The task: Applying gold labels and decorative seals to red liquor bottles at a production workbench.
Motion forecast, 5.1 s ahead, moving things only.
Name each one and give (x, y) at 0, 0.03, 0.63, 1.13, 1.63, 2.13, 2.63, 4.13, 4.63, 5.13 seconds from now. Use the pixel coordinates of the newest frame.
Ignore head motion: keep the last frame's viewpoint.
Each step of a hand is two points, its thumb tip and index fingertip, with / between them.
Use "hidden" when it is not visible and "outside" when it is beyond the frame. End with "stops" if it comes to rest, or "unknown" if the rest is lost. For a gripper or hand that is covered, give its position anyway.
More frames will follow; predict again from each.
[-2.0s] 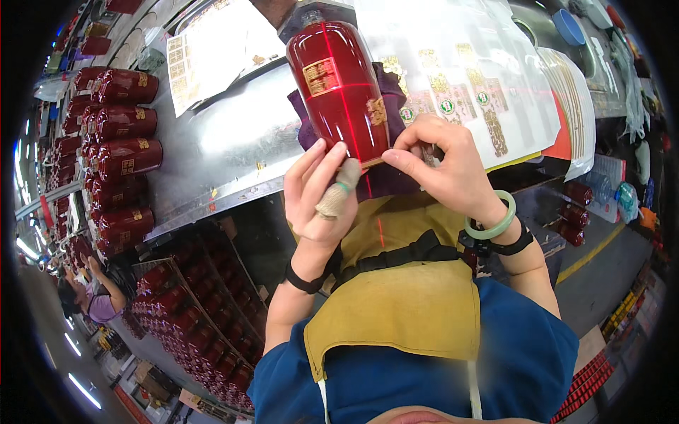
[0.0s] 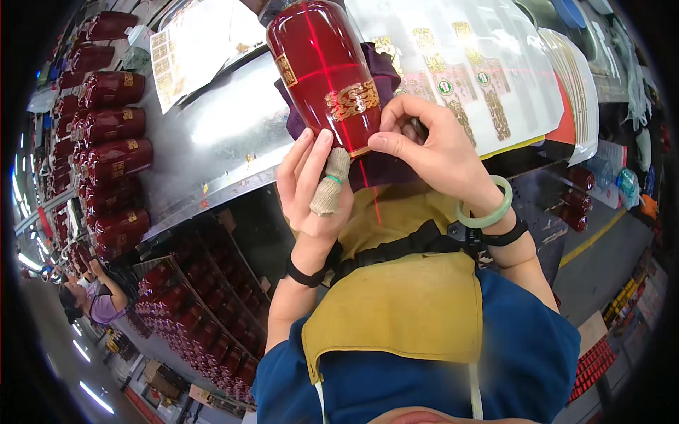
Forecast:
red liquor bottle with gold labels: (324, 76) (324, 78) (324, 89) (328, 94) (326, 92) (318, 80) (318, 73) (325, 77) (391, 177) (540, 210)
dark green scraper card: (417, 129) (416, 129) (431, 132) (380, 171) (392, 165) (391, 163) (393, 161) (444, 118) (511, 98) hidden
thin gold decal strip: (361, 152) (360, 152) (348, 152) (337, 155) (348, 152) (360, 148) (359, 150) (355, 151) (431, 278) hidden
left hand: (339, 150)/(331, 136) (340, 149)/(330, 136) (353, 154)/(318, 129) (336, 151)/(307, 115) (336, 144)/(320, 109) (332, 142)/(330, 115) (340, 143)/(336, 112) (264, 83)/(251, 65) (383, 155)/(370, 82) (528, 216)/(571, 134)
right hand: (370, 140)/(383, 136) (370, 140)/(383, 137) (436, 116)/(421, 97) (378, 147)/(370, 132) (387, 138)/(384, 125) (385, 134)/(386, 125) (385, 136)/(388, 129) (442, 96)/(433, 91) (497, 95)/(494, 72) (555, 224)/(555, 219)

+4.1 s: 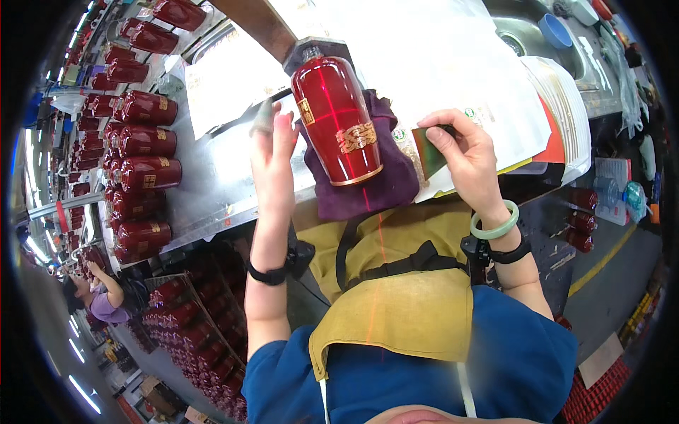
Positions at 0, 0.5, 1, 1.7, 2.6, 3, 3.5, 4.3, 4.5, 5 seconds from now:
red liquor bottle with gold labels: (335, 119) (385, 197) (534, 229) (574, 263) (581, 264) (581, 264) (581, 264) hidden hidden hidden
dark green scraper card: (431, 149) (473, 124) hidden hidden hidden hidden hidden hidden hidden (538, 103)
thin gold decal strip: (359, 179) (419, 280) hidden hidden hidden hidden hidden hidden hidden hidden
left hand: (287, 122)/(275, 105) (374, 176)/(369, 122) (515, 230)/(548, 149) (376, 87)/(377, 68) (346, 104)/(355, 90) (336, 109)/(347, 92) (309, 121)/(316, 105) (120, 210)/(109, 221) (89, 248)/(85, 253) (119, 251)/(120, 251)
right hand: (429, 131)/(422, 127) (453, 123)/(456, 106) (550, 240)/(550, 236) (578, 269)/(578, 269) (586, 240)/(587, 243) (594, 232)/(596, 239) (591, 217)/(594, 222) (589, 180)/(593, 173) (587, 153)/(591, 144) (524, 88)/(525, 70)

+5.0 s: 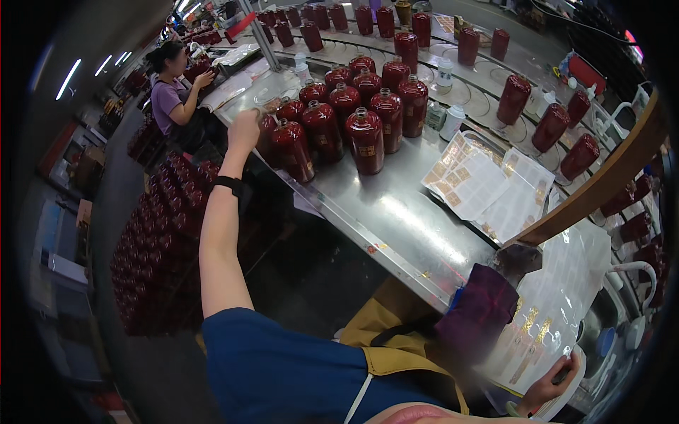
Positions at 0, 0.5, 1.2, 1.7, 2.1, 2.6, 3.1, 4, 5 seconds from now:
red liquor bottle with gold labels: (267, 138) (298, 201) (494, 320) (497, 293) stops
dark green scraper card: (562, 373) (529, 331) hidden hidden hidden (588, 333) hidden hidden hidden
left hand: (254, 117)/(253, 118) (281, 151)/(281, 145) (517, 250)/(519, 242) (471, 327)/(500, 296) (467, 326)/(494, 297) (462, 323)/(489, 293) (462, 321)/(491, 294) (473, 330)/(491, 288) (463, 320)/(480, 284)
right hand: (565, 361)/(574, 353) (521, 325)/(526, 313) (508, 318)/(499, 302) (513, 296)/(519, 286) (594, 327)/(597, 320) (592, 317)/(590, 319) (579, 359)/(572, 377) (594, 373)/(590, 375) (572, 378)/(575, 378)

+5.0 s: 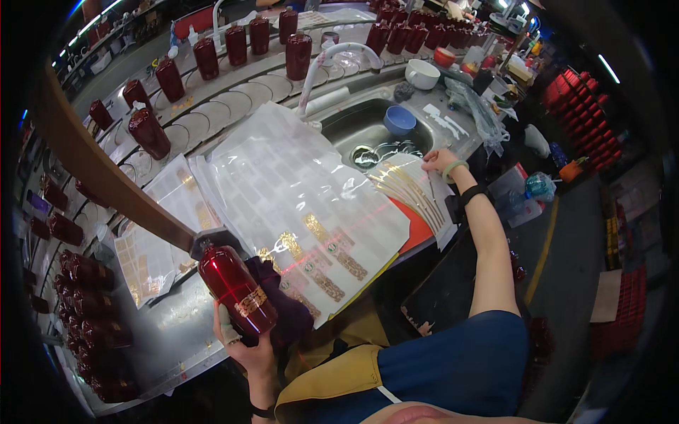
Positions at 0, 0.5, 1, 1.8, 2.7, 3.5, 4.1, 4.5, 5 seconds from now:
dark green scraper card: hidden hidden (380, 208) (321, 303) (310, 312) (304, 309) stops
thin gold decal strip: (420, 159) (425, 159) (351, 213) (288, 314) (276, 321) (272, 325) stops
left hand: (263, 322)/(221, 305) (270, 322)/(225, 306) (271, 322)/(225, 303) (270, 320)/(222, 301) (258, 337)/(226, 308) (261, 329)/(230, 307) unknown
right hand: (422, 167)/(425, 161) (425, 157)/(428, 159) (358, 214)/(360, 214) (297, 313)/(299, 310) (284, 323)/(286, 319) (279, 319)/(286, 316) stops

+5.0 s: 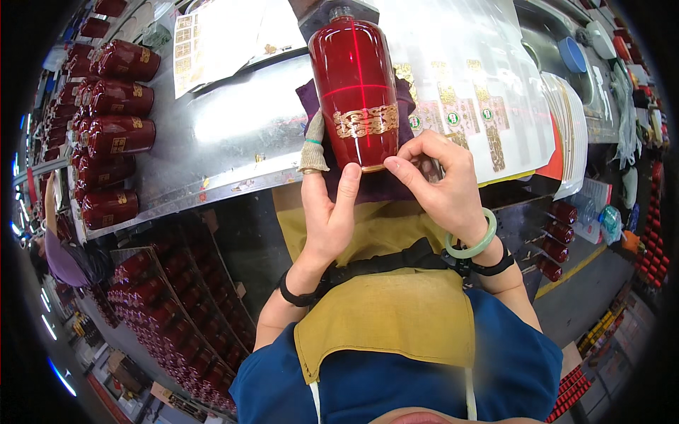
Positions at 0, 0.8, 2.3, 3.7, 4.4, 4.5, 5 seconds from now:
dark green scraper card: (431, 167) (429, 167) (445, 159) stops
thin gold decal strip: (372, 169) (374, 166) (392, 160) (390, 162) (391, 161) (393, 159) (385, 162)
left hand: (352, 165)/(322, 118) (356, 170)/(357, 159) (360, 166)/(367, 163) (353, 167)/(360, 155) (357, 167)/(370, 160) (362, 164)/(367, 157) (349, 166)/(353, 155)
right hand: (391, 165)/(402, 164) (389, 163)/(403, 163) (408, 157)/(416, 156) stops

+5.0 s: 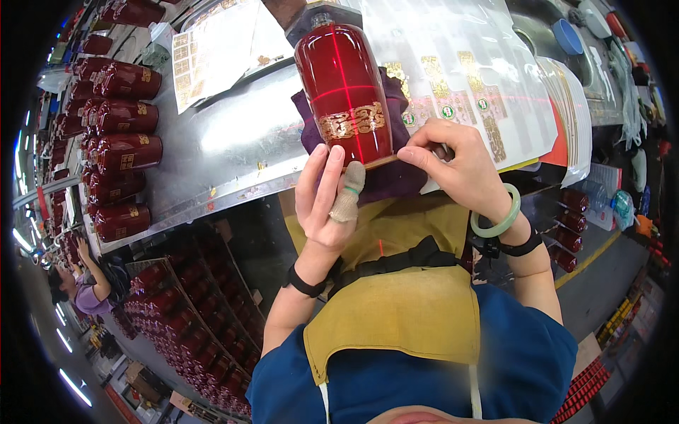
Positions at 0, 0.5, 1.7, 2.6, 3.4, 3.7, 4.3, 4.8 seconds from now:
red liquor bottle with gold labels: (343, 93) (342, 94) (343, 92) (342, 91) (341, 92) (342, 95) (340, 86) (339, 78)
dark green scraper card: (442, 152) (437, 152) (437, 149) (429, 154) (422, 149) (424, 151) (386, 186) (393, 181)
left hand: (346, 168)/(347, 156) (341, 163)/(333, 150) (358, 162)/(354, 153) (362, 165)/(360, 155) (350, 165)/(340, 152) (359, 166)/(349, 153) (348, 155)/(342, 119) (357, 152)/(355, 118)
right hand: (404, 153)/(412, 153) (399, 156)/(407, 154) (397, 153)/(407, 152) (392, 156)/(404, 154) (378, 157)/(392, 151) (418, 137)/(408, 122) (383, 163)/(385, 152) (393, 152)/(397, 146)

